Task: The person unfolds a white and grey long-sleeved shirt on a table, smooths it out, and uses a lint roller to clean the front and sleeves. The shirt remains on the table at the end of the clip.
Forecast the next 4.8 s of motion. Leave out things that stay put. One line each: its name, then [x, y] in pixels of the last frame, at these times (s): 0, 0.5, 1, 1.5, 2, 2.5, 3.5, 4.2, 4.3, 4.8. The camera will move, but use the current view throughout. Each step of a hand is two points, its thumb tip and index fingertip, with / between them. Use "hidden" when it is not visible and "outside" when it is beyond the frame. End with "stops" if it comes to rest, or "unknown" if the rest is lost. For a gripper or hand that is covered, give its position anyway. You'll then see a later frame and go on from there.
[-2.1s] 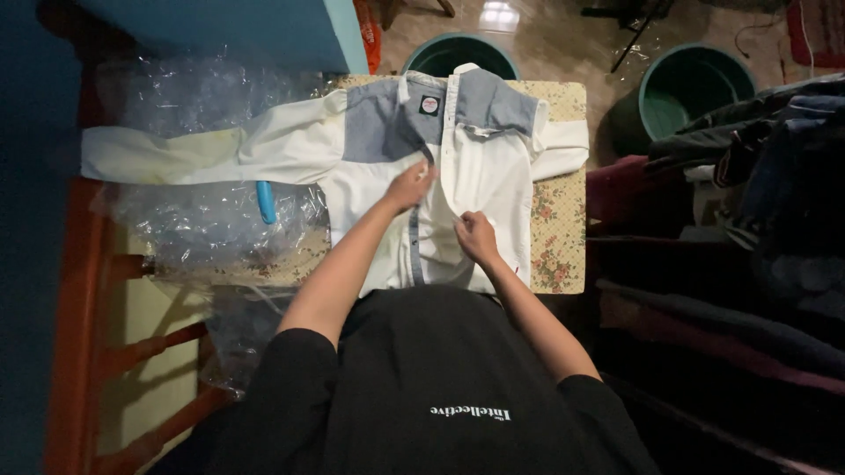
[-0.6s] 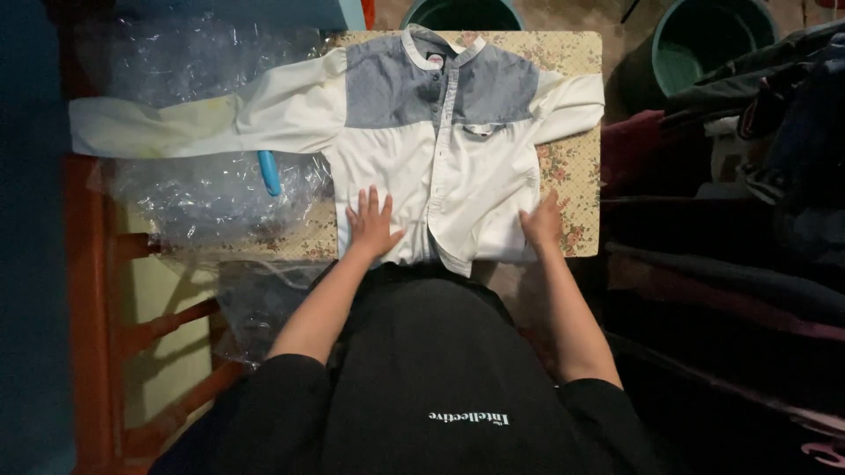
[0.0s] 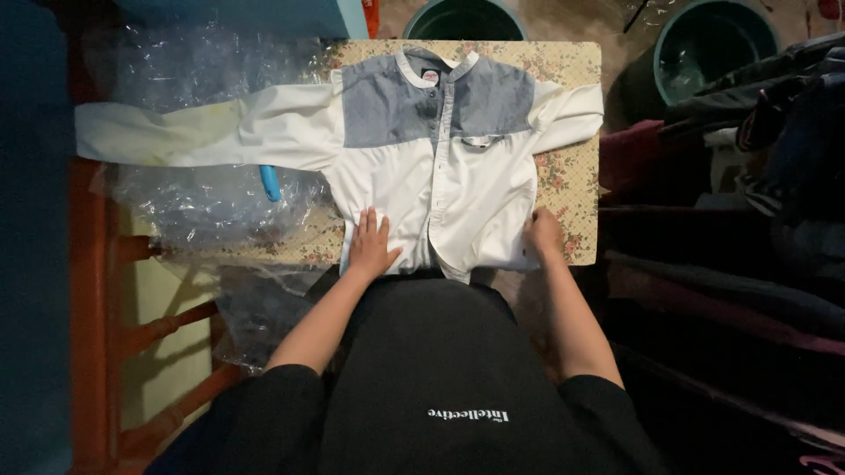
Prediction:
left hand: [401, 251]/[385, 219] [406, 218]/[394, 197] [418, 200]/[410, 152] [415, 197]/[407, 148] [418, 200]/[410, 151] [411, 196]/[399, 162] [449, 229]/[428, 229] [434, 239]/[441, 231] [433, 244]/[436, 244] [415, 228]/[408, 197]
right hand: [526, 223]/[532, 220] [547, 213]/[550, 213] [464, 92]/[461, 61] [466, 91]/[470, 89] [471, 82]/[470, 59] [498, 205]/[524, 177] [525, 227]/[531, 226] [538, 227]/[538, 230] [531, 228]/[534, 230] [487, 225]/[509, 198]

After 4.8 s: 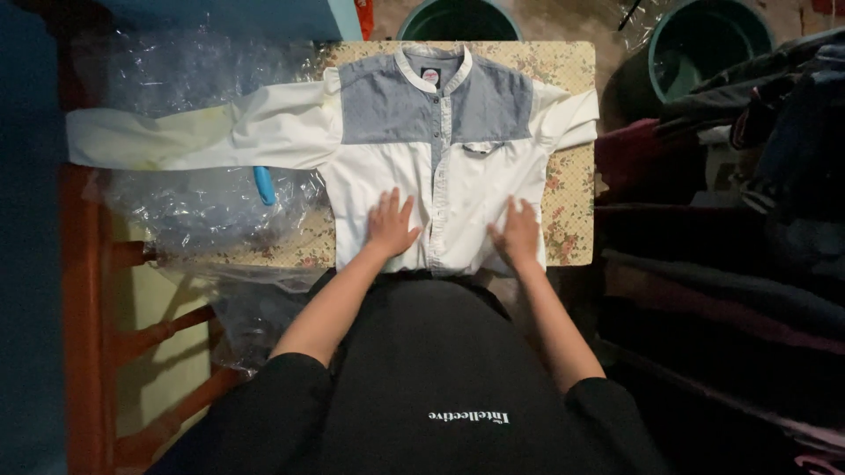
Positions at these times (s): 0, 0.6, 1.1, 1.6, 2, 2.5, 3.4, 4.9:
left hand: [418, 230]/[410, 198] [401, 204]/[386, 170] [400, 201]/[385, 164] [403, 199]/[384, 159] [403, 198]/[385, 159] [412, 180]/[401, 146] [411, 163]/[415, 122] [369, 235]/[347, 215]
right hand: [491, 226]/[512, 198] [528, 163]/[563, 158] [574, 107]/[564, 107] [675, 56]/[655, 44] [671, 130]/[678, 125] [476, 164]/[496, 129] [453, 136]/[462, 96] [540, 217]/[554, 211]

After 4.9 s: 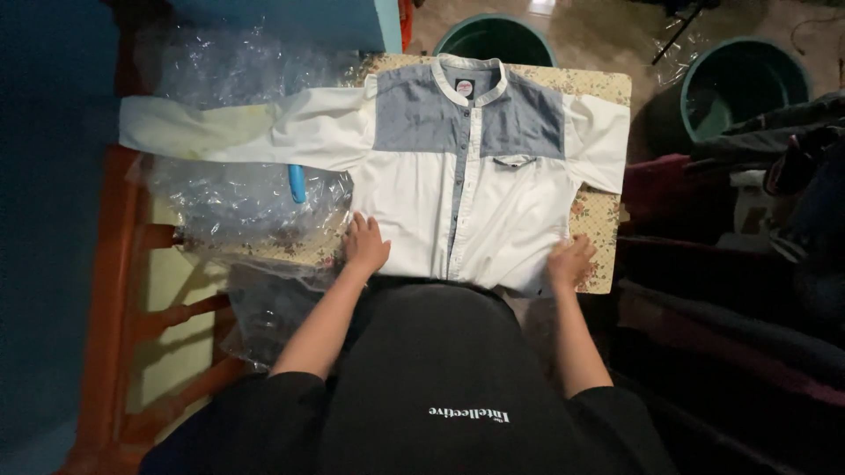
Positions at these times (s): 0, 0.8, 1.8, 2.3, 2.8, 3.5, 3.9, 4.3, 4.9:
blue-handled lint roller: [297, 181] [290, 178] [273, 173] [363, 199] [423, 192] [439, 111] [404, 176] [414, 107] [502, 182]
left hand: [390, 242]/[370, 220] [301, 186]/[288, 190] [280, 186]/[262, 184] [354, 218]/[344, 203] [424, 220]/[419, 210] [398, 235]/[388, 184] stops
right hand: [561, 242]/[576, 237] [500, 249]/[515, 223] [497, 250]/[514, 223] [512, 239]/[517, 225] [456, 237]/[464, 225] [419, 130]/[424, 133] [401, 192]/[411, 191] [415, 124]/[420, 119] [501, 209]/[508, 203]

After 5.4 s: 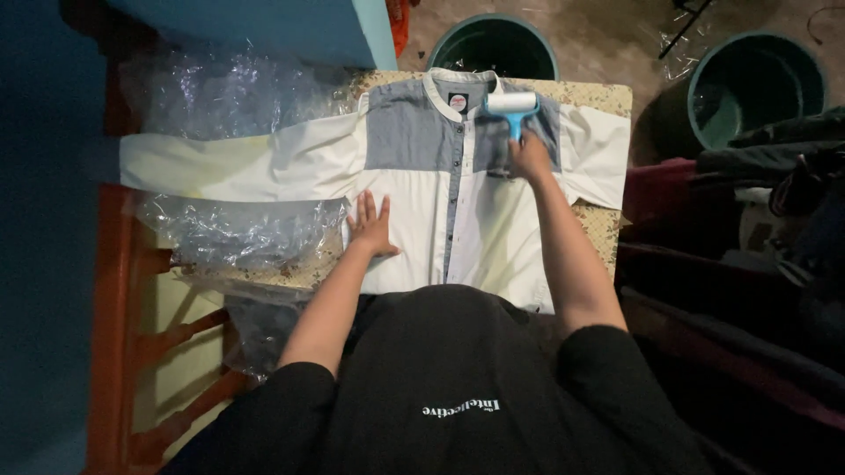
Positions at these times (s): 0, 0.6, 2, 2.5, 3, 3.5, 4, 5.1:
white and grey long-sleeved shirt: [457, 202] [457, 202] [457, 202] [457, 202] [458, 199] [462, 185] stops
blue-handled lint roller: [514, 116] [562, 149] [411, 178] [489, 182] [503, 180] [507, 160] [506, 232] [520, 263]
left hand: [397, 254]/[386, 197] [399, 254]/[387, 196] [399, 253]/[386, 197] [400, 252]/[387, 197] [411, 238]/[397, 194] [412, 223]/[399, 179] [452, 281]/[466, 251] [453, 283]/[471, 256]
right hand: [510, 141]/[517, 137] [559, 174]/[559, 173] [407, 205]/[416, 199] [493, 211]/[499, 204] [505, 206]/[516, 197] [508, 185]/[520, 177] [505, 262]/[509, 262] [521, 290]/[525, 293]

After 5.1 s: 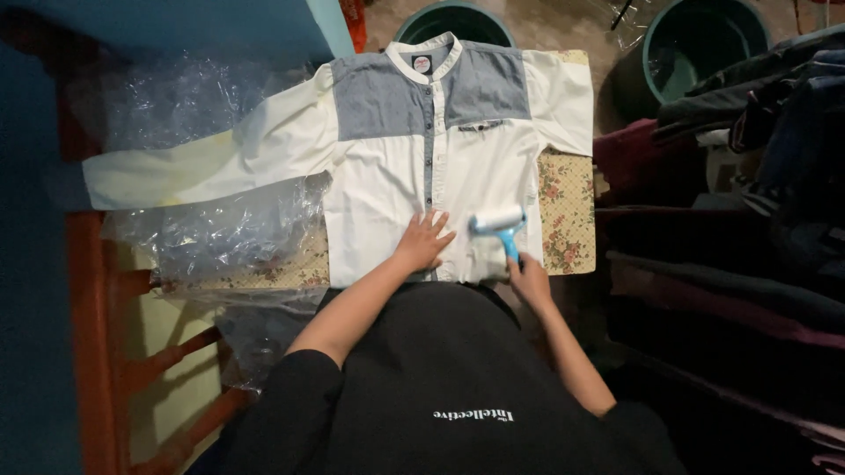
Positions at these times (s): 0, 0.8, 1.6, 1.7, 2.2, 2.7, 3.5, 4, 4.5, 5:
blue-handled lint roller: [503, 232] [492, 228] [404, 222] [399, 226] [418, 130] [401, 205] [365, 198] [376, 167] [374, 117] [381, 143]
left hand: [440, 262]/[454, 234] [438, 272]/[453, 246] [431, 263]/[430, 247] [434, 267]/[435, 253] [423, 257]/[429, 243] [373, 253]/[362, 202] [385, 275]/[372, 235] [386, 277]/[371, 236] [387, 278]/[373, 235] [382, 261]/[374, 236]
right hand: [507, 258]/[511, 262] [494, 265]/[499, 260] [399, 246]/[408, 236] [396, 245]/[401, 239] [401, 155]/[409, 147] [399, 236]/[405, 225] [367, 226]/[375, 225] [376, 193]/[387, 181] [377, 136]/[383, 136] [380, 172]/[391, 162]

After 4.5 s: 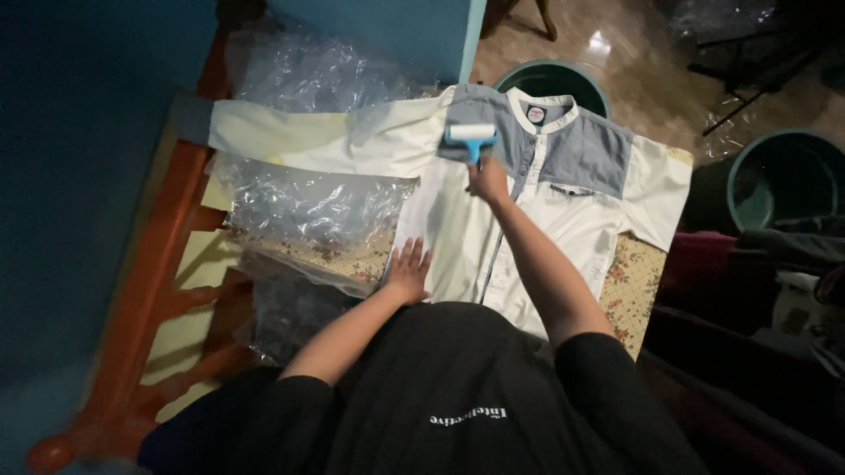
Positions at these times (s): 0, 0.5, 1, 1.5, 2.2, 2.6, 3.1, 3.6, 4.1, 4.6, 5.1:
white and grey long-sleeved shirt: [512, 206] [512, 206] [512, 206] [517, 204] [528, 162] [529, 146] [527, 154] [526, 163] stops
blue-handled lint roller: [473, 145] [470, 171] [547, 243] [553, 230] [570, 169] [576, 153] [568, 214] [580, 264] [589, 284] [585, 297] [558, 237]
left hand: [429, 296]/[429, 251] [430, 278]/[430, 252] [441, 280]/[440, 245] [450, 255]/[455, 223] [461, 201]/[465, 171] [464, 188]/[468, 161] [455, 272]/[461, 246] [488, 296]/[500, 274] [479, 297]/[478, 291] [491, 301]/[506, 280] [482, 307]/[506, 274]
right hand: [469, 164]/[472, 165] [461, 197]/[471, 190] [541, 274]/[550, 264] [541, 258]/[562, 246] [555, 197]/[579, 185] [561, 178]/[583, 166] [557, 243]/[569, 235] [564, 290]/[579, 287] [574, 311]/[580, 310] [577, 327]/[584, 320] [551, 261]/[553, 262]

